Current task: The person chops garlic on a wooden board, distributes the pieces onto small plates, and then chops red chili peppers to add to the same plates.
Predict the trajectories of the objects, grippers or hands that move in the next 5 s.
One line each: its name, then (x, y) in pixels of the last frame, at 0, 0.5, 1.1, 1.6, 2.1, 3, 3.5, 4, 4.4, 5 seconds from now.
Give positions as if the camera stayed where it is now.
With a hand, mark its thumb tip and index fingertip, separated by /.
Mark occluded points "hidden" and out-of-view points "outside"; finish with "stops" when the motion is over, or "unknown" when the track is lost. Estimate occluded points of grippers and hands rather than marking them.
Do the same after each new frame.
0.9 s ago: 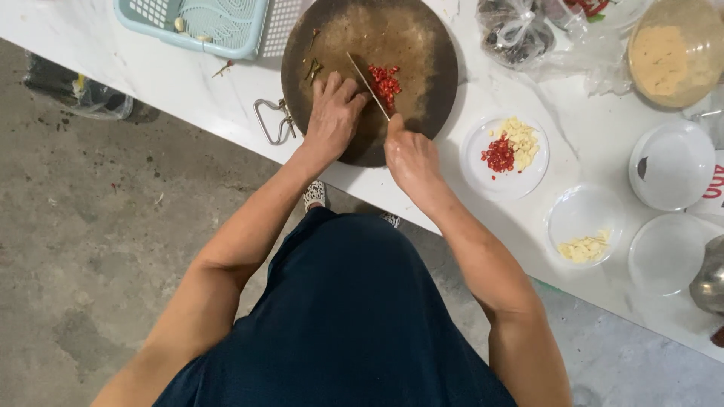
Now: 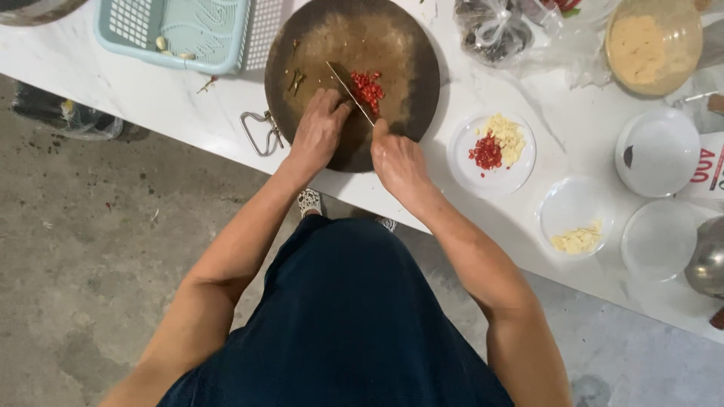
steel cleaver with wooden handle: (355, 98) (359, 104) (353, 101) (358, 107) (357, 107) (422, 106) (419, 115) (408, 125) (410, 136) (577, 247)
pile of chopped red chili: (368, 89) (368, 89) (368, 89) (368, 89) (368, 89) (368, 89) (380, 89) (377, 93) (385, 97) (599, 208)
left hand: (337, 117)/(348, 103) (338, 116)/(349, 104) (338, 115)/(349, 105) (339, 117)/(346, 110) (337, 121)/(344, 111) (335, 95)/(346, 75) (374, 110)/(366, 69) (379, 114)/(367, 77) (386, 111)/(384, 80) (572, 211)/(594, 193)
right hand: (384, 142)/(385, 141) (385, 145)/(388, 148) (383, 145)/(384, 143) (385, 150)/(386, 149) (383, 155)/(385, 152) (433, 145)/(441, 141) (434, 144)/(442, 142) (420, 152)/(427, 153) (419, 164)/(424, 161) (566, 274)/(571, 278)

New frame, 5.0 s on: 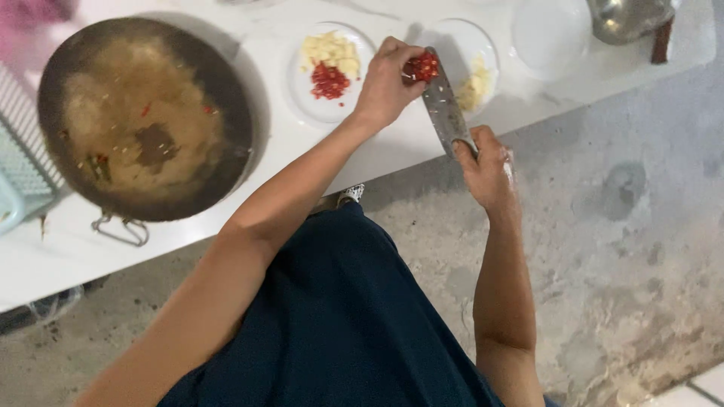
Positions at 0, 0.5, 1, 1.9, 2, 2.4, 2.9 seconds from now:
steel cleaver with wooden handle: (448, 111) (485, 110) (491, 104) (448, 90) (411, 99) (290, 151) (356, 176)
pile of chopped red chili: (423, 67) (461, 72) (462, 78) (444, 91) stops
left hand: (422, 82)/(422, 50) (454, 87)/(456, 61) (446, 95)/(454, 69) (363, 138)/(362, 122) (304, 138)/(300, 122) outside outside
right hand: (457, 143)/(467, 140) (497, 139)/(504, 138) (504, 137)/(510, 139) (460, 130)/(464, 128) (430, 136)/(434, 134) (329, 175)/(336, 168) (378, 199)/(380, 199)

